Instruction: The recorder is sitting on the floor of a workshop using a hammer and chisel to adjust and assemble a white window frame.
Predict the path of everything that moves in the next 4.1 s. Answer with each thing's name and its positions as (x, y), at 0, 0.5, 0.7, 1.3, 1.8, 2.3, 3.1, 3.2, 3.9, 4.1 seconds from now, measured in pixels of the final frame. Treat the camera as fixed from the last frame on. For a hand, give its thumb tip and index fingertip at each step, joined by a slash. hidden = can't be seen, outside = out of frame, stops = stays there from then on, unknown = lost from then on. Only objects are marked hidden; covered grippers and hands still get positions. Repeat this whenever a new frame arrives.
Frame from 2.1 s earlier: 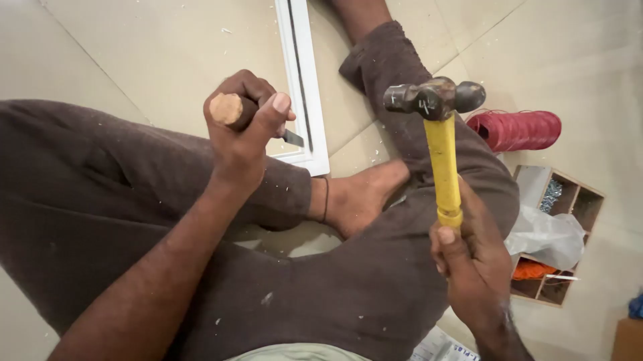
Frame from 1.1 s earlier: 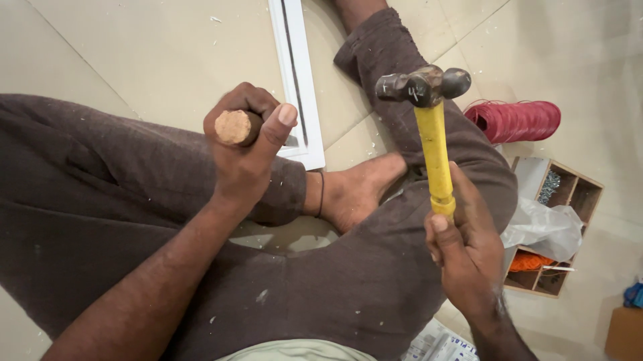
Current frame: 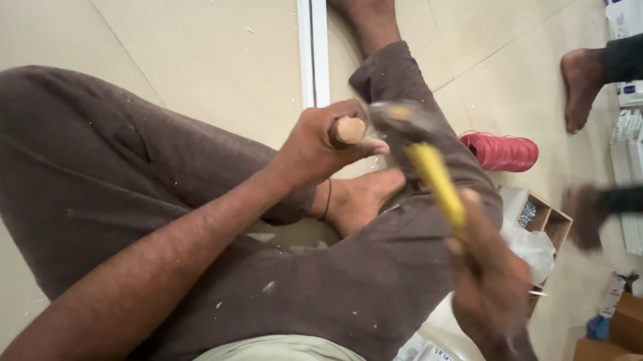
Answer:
yellow-handled ball-peen hammer: (432, 172) (457, 175) (459, 178) (426, 172) (414, 166) (416, 161) (398, 210) (372, 193) (483, 182) (451, 181)
wooden-handled chisel: (342, 134) (374, 152) (331, 95) (329, 122) (316, 135) (320, 139) (334, 140) (335, 140) (405, 146) (404, 146)
left hand: (384, 151)/(364, 134) (401, 179)/(394, 159) (378, 113)/(352, 105) (344, 137)/(333, 86) (333, 150)/(320, 104) (335, 152)/(328, 111) (328, 166)/(339, 136) (336, 161)/(344, 130) (435, 158)/(428, 137) (438, 155)/(429, 137)
right hand: (440, 243)/(454, 200) (452, 238)/(474, 192) (452, 239)/(469, 194) (429, 230)/(446, 188) (430, 233)/(452, 182) (430, 226)/(453, 175) (431, 255)/(453, 210) (418, 265)/(412, 205) (472, 215)/(489, 179) (448, 210)/(459, 179)

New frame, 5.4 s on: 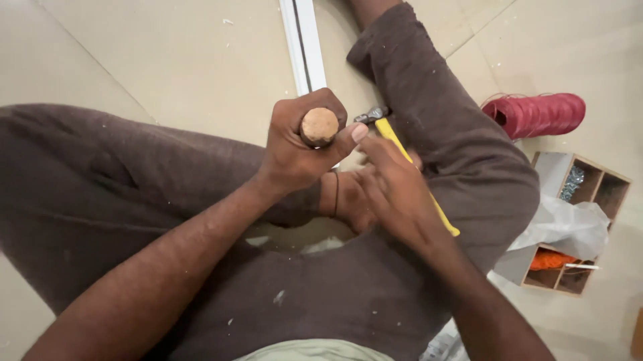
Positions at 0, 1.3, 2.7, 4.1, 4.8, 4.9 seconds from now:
wooden-handled chisel: (318, 132) (378, 155) (378, 82) (310, 203) (393, 151) (391, 147)
left hand: (359, 130)/(337, 137) (448, 178)/(452, 161) (414, 87)/(391, 67) (209, 6)/(214, 12) (269, 46)/(268, 45) (272, 46)/(270, 45)
right hand: (361, 173)/(361, 135) (339, 153)/(341, 139) (338, 138)/(341, 122) (305, 176)/(303, 160) (351, 146)/(345, 139) (350, 144)/(343, 136)

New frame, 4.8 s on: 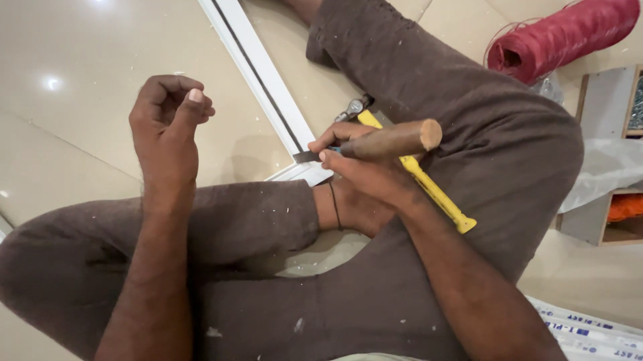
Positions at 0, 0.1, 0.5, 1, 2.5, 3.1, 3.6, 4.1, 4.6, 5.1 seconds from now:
wooden-handled chisel: (370, 146) (367, 142) (283, 216) (442, 141) (268, 103) (264, 100) (262, 74) (375, 100) (278, 119) (264, 152)
left hand: (196, 92)/(198, 90) (199, 90)/(200, 89) (231, 109)/(230, 104) (295, 162)/(281, 160) (188, 32)/(221, 63) (239, 54)/(252, 70) unknown
right hand: (322, 156)/(315, 149) (321, 153)/(314, 147) (288, 191)/(280, 182) (388, 106)/(388, 97) (260, 124)/(272, 142) (245, 130)/(263, 144) (247, 102)/(268, 123) (301, 132)/(298, 133) (285, 161)/(278, 145) (278, 168)/(269, 156)

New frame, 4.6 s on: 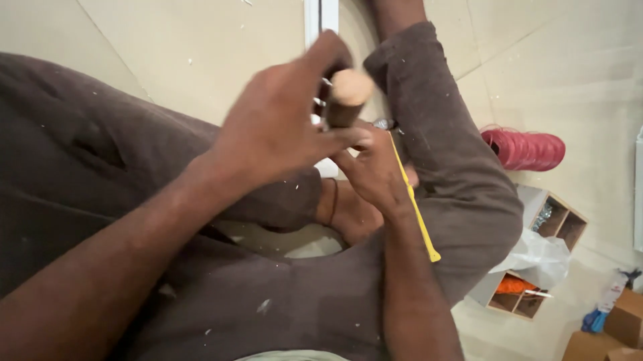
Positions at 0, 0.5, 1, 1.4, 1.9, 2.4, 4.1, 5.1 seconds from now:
wooden-handled chisel: (344, 108) (328, 139) (348, 165) (430, 183) (433, 170) outside outside outside
white window frame: (321, 22) (321, 22) (321, 22) (321, 22) (321, 22) (321, 22) outside outside
left hand: (362, 144)/(356, 80) (347, 154)/(328, 105) (351, 169)/(328, 132) (441, 189)/(451, 178) (383, 201)/(395, 140) (306, 146)/(300, 128) (74, 166)/(42, 131) (295, 220)/(302, 135)
right hand: (329, 147)/(325, 130) (320, 151)/(315, 135) (317, 165)/(315, 141) (363, 167)/(371, 143) (352, 162)/(355, 146) (436, 114)/(429, 111) (331, 122)/(350, 85) (549, 140)/(575, 95)

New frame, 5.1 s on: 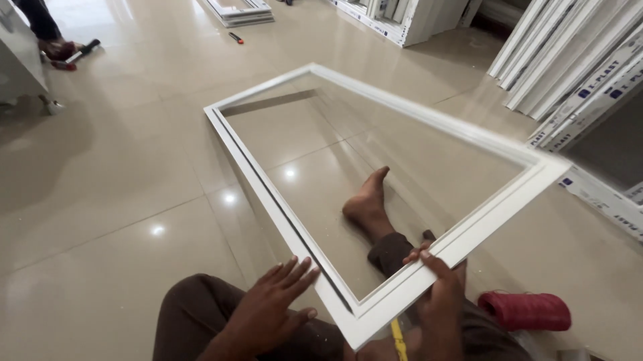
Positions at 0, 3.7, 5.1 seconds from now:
yellow-handled ball-peen hammer: (399, 341) (399, 341) (373, 328)
wooden-handled chisel: (430, 239) (444, 226) (296, 244)
white window frame: (372, 191) hidden (346, 205)
right hand: (423, 254)/(440, 238) (444, 237)/(453, 219) (364, 335)/(364, 325)

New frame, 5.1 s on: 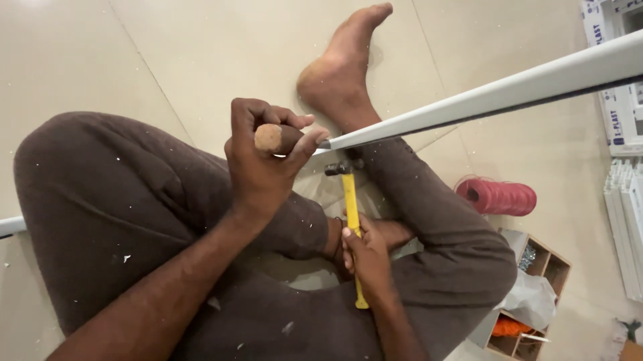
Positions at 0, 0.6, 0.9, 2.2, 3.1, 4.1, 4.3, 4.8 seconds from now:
yellow-handled ball-peen hammer: (353, 219) (397, 206) (416, 219) (394, 174) (570, 200) outside outside (468, 33)
wooden-handled chisel: (289, 140) (300, 145) (307, 153) (313, 133) (346, 50) (363, 36) (368, 37) (356, 28)
left hand: (322, 132)/(274, 120) (325, 159)/(309, 133) (330, 168)/(315, 140) (336, 150)/(324, 119) (370, 44)/(375, 2) (391, 36)/outside (392, 40)/outside (379, 27)/outside
right hand: (346, 232)/(344, 216) (396, 243)/(416, 208) (426, 255)/(448, 232) (421, 236)/(418, 183) (543, 218)/(576, 191) (489, 25)/outside (500, 27)/outside (476, 71)/(482, 24)

